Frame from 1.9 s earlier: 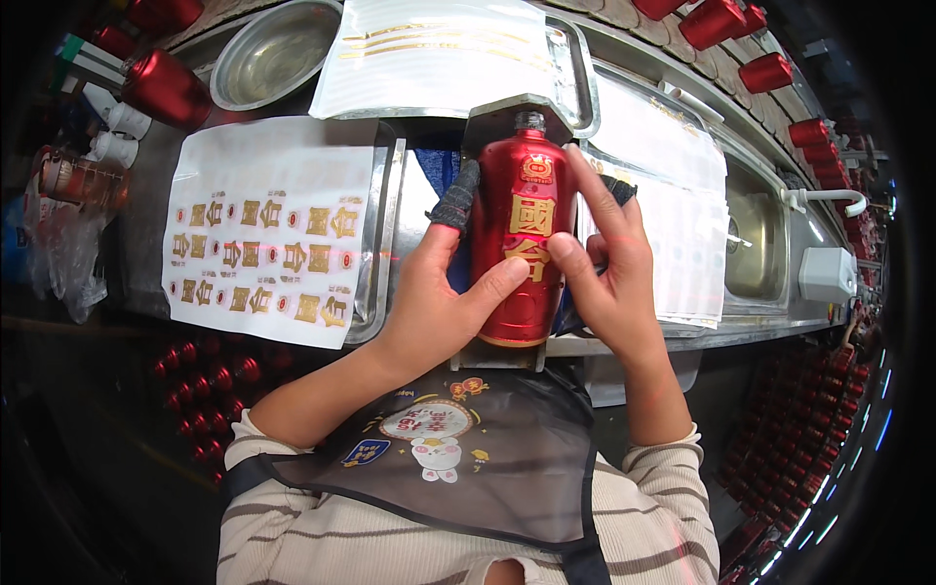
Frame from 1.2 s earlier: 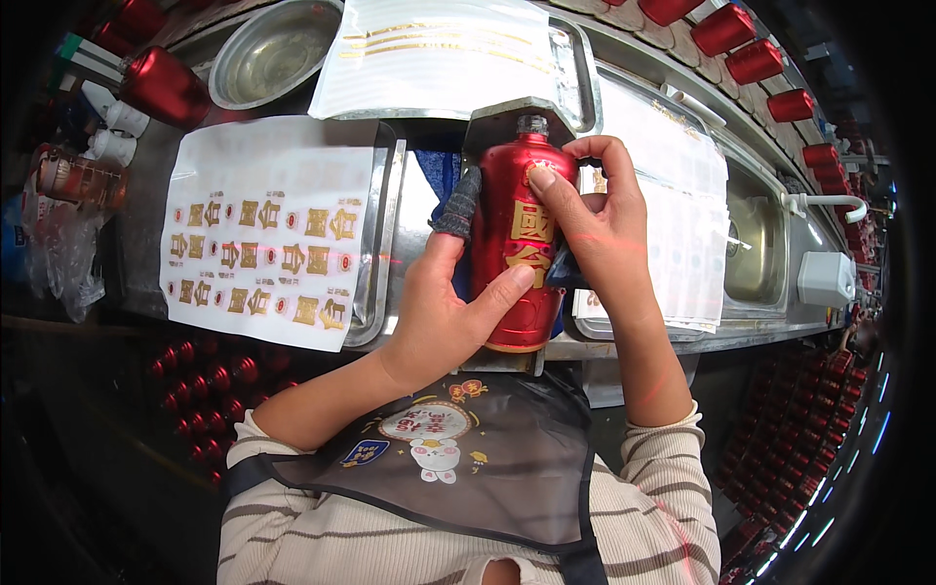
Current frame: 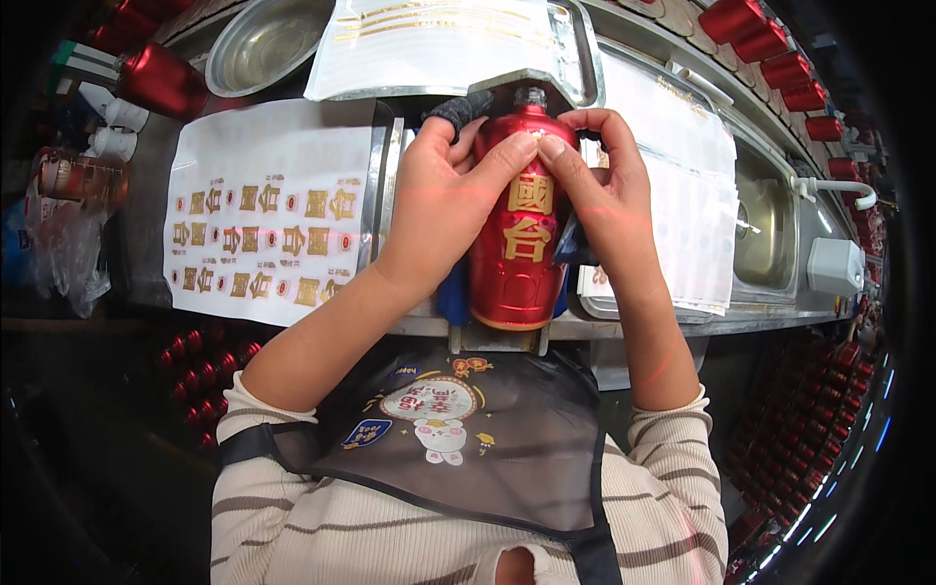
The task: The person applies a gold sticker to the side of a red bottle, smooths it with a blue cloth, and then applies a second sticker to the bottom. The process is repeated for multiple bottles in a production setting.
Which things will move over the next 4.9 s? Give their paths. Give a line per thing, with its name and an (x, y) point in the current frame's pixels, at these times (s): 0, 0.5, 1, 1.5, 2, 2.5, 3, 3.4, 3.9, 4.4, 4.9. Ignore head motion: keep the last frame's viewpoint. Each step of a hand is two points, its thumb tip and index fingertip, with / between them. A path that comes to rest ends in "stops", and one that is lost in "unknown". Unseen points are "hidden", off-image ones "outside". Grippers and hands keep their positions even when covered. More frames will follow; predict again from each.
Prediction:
dark blue squeegee: (573, 243) (570, 307) (569, 313) (573, 240) (619, 214) (623, 211) (611, 233) (608, 229) (608, 228) (568, 195) (531, 209)
left hand: (528, 133)/(506, 124) (512, 226)/(481, 175) (518, 242)/(480, 160) (522, 182)/(480, 120) (522, 213)/(484, 149) (524, 247)/(481, 165) (535, 169)/(505, 135) (530, 242)/(513, 199) (506, 242)/(504, 194) (513, 134)/(491, 144) (412, 200)/(428, 173)
right hand: (541, 143)/(560, 129) (558, 227)/(576, 178) (547, 236)/(576, 175) (551, 143)/(567, 116) (623, 146)/(607, 142) (607, 189)/(629, 166) (613, 202)/(639, 190) (603, 212)/(628, 200) (607, 211)/(631, 198) (576, 165)/(592, 141) (544, 251)/(531, 240)

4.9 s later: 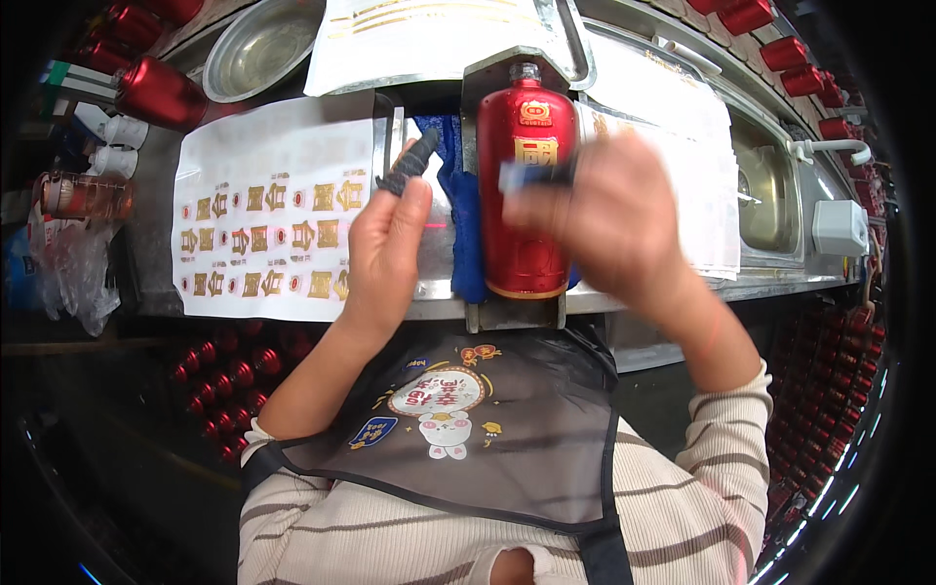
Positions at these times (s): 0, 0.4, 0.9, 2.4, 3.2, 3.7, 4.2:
dark blue squeegee: (532, 177) (560, 253) (587, 225) (614, 187) (675, 181) (613, 140) (664, 119)
left hand: (416, 180)/(429, 158) (522, 206)/(481, 134) (518, 209)/(524, 143) (499, 204)/(500, 157) (420, 192)/(410, 145) (436, 189)/(418, 138) (409, 189)/(412, 158)
right hand: (549, 218)/(535, 205) (563, 255)/(575, 228) (595, 200)/(609, 184) (595, 179)/(608, 168) (660, 133)/(662, 126) (584, 98)/(588, 89) (683, 75)/(677, 78)

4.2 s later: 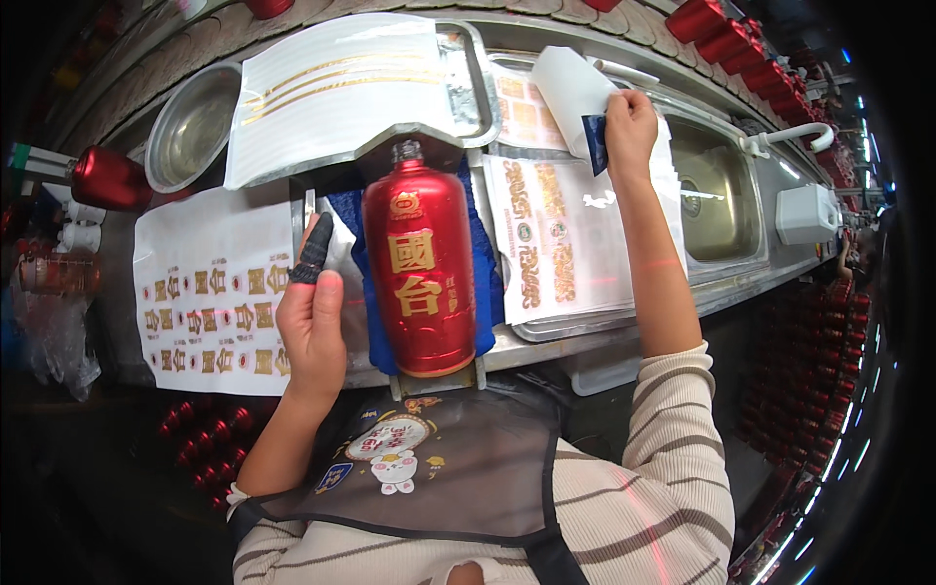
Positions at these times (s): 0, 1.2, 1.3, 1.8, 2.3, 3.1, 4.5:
dark blue squeegee: (594, 142) (726, 353) (698, 345) (646, 314) (671, 269) hidden (515, 366)
white paper cover sheet: (573, 94) (747, 340) (723, 331) hidden hidden hidden hidden
gold band sticker with green emblem: hidden hidden hidden hidden hidden (593, 303) (435, 312)
left hand: (323, 273)/(327, 236) (271, 252)/(289, 219) (274, 257)/(291, 224) (288, 265)/(303, 235) (297, 268)/(310, 239) (513, 324)/(499, 242) (386, 301)/(374, 294)
right hand: (611, 93)/(607, 96) (759, 350)/(760, 349) (731, 339)/(731, 339) (657, 258)/(663, 248) (653, 233)/(690, 213) (615, 308)/(628, 311) (493, 299)/(501, 296)

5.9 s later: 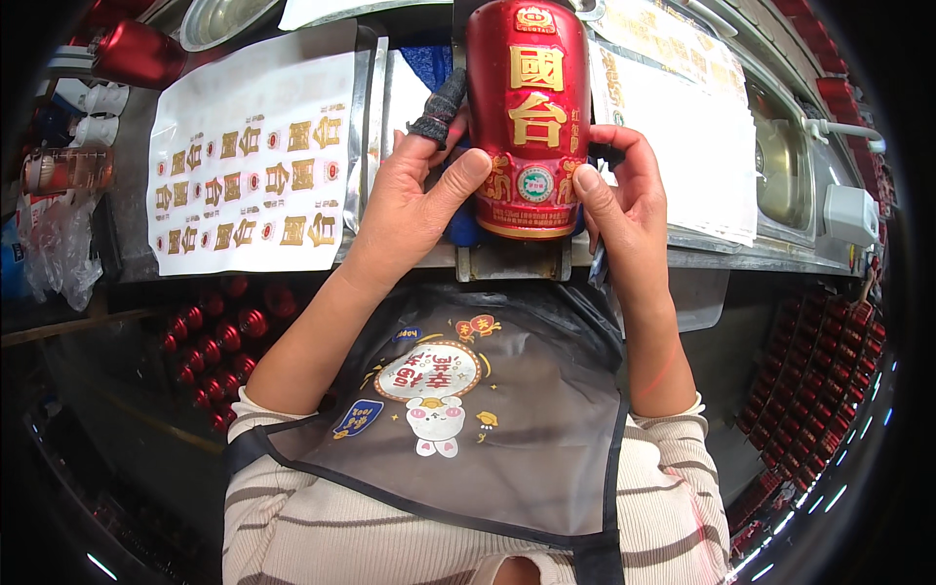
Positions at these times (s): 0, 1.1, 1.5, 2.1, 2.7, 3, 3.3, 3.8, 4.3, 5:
dark blue squeegee: (597, 266) (594, 277) (594, 279) (598, 262) (602, 255) (645, 195) (631, 205) (632, 183) (579, 268) (652, 225)
left hand: (488, 155)/(472, 97) (493, 177)/(469, 105) (500, 170)/(484, 111) (534, 178)/(495, 128) (534, 182)/(496, 125) (515, 214)/(466, 118) (519, 217)/(476, 119) (540, 240)/(535, 179) (506, 271)/(477, 240) (536, 223)/(504, 104)
right hand: (575, 165)/(589, 132) (561, 195)/(589, 135) (559, 198)/(591, 133) (573, 165)/(582, 128) (585, 160)/(586, 133) (668, 167)/(650, 154) (620, 180)/(637, 163) (633, 159)/(650, 150) (568, 276)/(562, 262) (661, 202)/(675, 165)

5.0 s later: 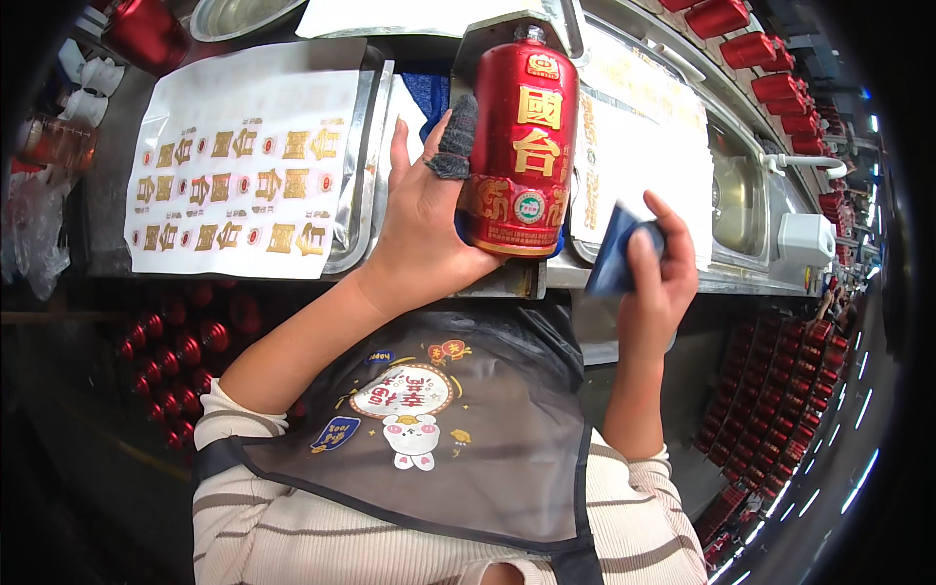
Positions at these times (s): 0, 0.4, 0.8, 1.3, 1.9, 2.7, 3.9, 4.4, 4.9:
dark blue squeegee: (622, 252) (538, 351) (595, 241) (581, 233) (475, 282) (618, 167) (550, 275) (604, 217) (565, 274)
left hand: (517, 247)/(502, 136) (521, 255)/(536, 151) (517, 208)/(480, 109) (521, 196)/(488, 109) (443, 171)/(444, 117) (457, 191)/(448, 135) (482, 254)/(470, 150) (520, 273)/(462, 126) (525, 216)/(473, 135)
right hand: (631, 231)/(643, 199) (534, 345)/(502, 320) (592, 231)/(623, 208) (563, 232)/(593, 214) (470, 314)/(451, 286) (599, 159)/(608, 140) (544, 267)/(558, 260) (613, 197)/(613, 184) (550, 201)/(564, 203)

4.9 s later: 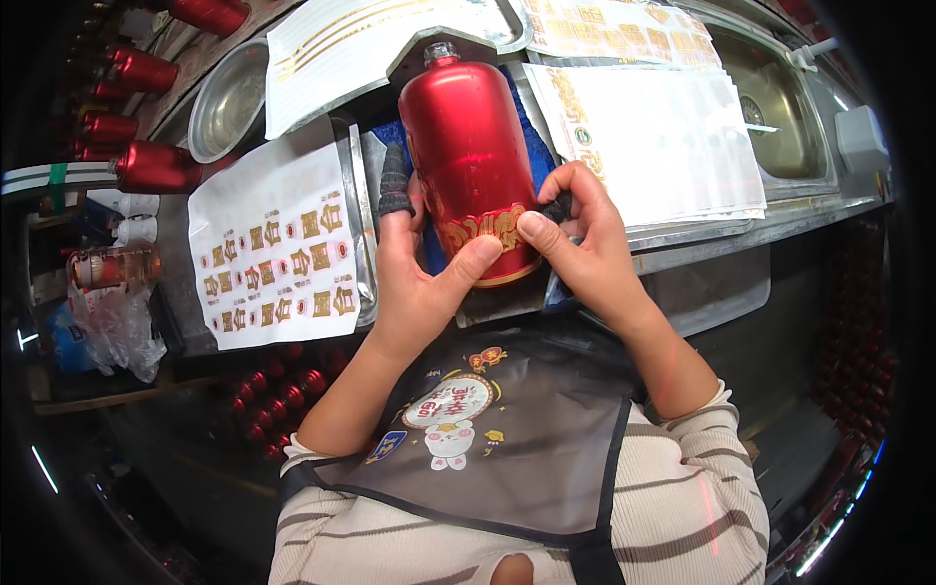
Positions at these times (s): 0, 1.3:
dark blue squeegee: (557, 281) (482, 244)
left hand: (493, 241)/(434, 173) (496, 259)/(457, 192)
right hand: (517, 215)/(544, 205) (477, 235)/(482, 206)

